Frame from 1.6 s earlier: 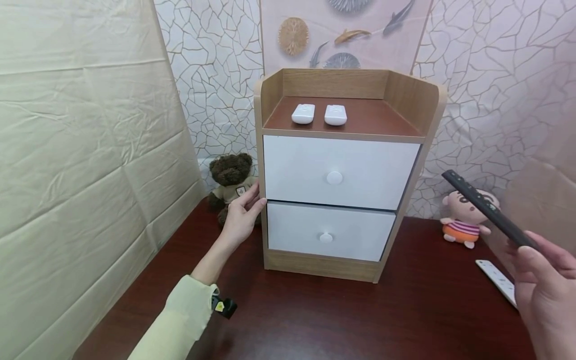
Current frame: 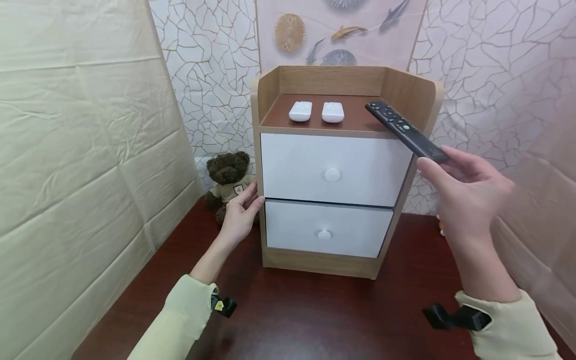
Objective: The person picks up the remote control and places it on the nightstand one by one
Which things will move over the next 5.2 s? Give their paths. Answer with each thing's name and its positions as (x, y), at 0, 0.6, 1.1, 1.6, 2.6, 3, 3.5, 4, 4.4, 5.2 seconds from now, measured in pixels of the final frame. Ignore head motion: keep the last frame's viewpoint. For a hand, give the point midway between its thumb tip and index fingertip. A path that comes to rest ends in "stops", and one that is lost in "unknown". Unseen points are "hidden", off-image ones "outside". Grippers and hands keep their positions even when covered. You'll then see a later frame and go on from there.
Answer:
black remote control: (405, 132) (384, 119) (374, 119) (371, 118) (362, 115) stops
right hand: (434, 152) (404, 131) (387, 125) (379, 123) (380, 122) (378, 121) (395, 117) (465, 144) (502, 173) (520, 245)

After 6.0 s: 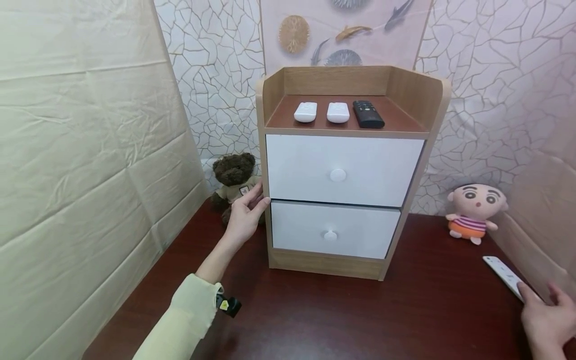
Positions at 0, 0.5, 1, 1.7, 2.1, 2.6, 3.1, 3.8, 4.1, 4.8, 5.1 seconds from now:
slim white remote control: (510, 280) (513, 281) (511, 280) (508, 280) (508, 280) (508, 281) (511, 276) (502, 245) (499, 232) (493, 211) (489, 206)
right hand: (541, 282) (544, 290) (538, 291) (521, 293) (518, 295) (518, 294) (523, 283) (520, 260) (518, 247) (516, 230) (514, 225)

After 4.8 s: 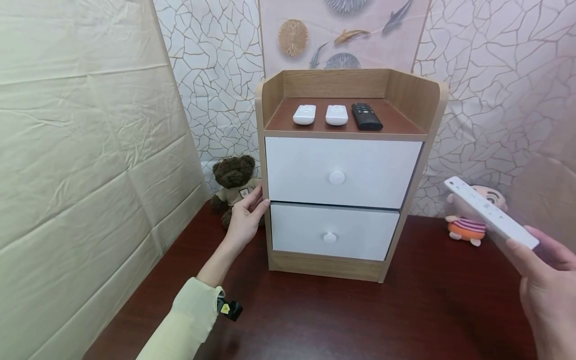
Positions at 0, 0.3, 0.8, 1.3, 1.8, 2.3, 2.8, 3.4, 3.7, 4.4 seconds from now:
slim white remote control: (491, 212) (486, 207) (467, 189) (452, 151) (428, 130) (412, 120) (409, 122) (406, 121) (404, 119) (400, 116)
right hand: (514, 231) (512, 226) (494, 209) (480, 177) (453, 147) (429, 131) (425, 119) (431, 120) (429, 118) (422, 116)

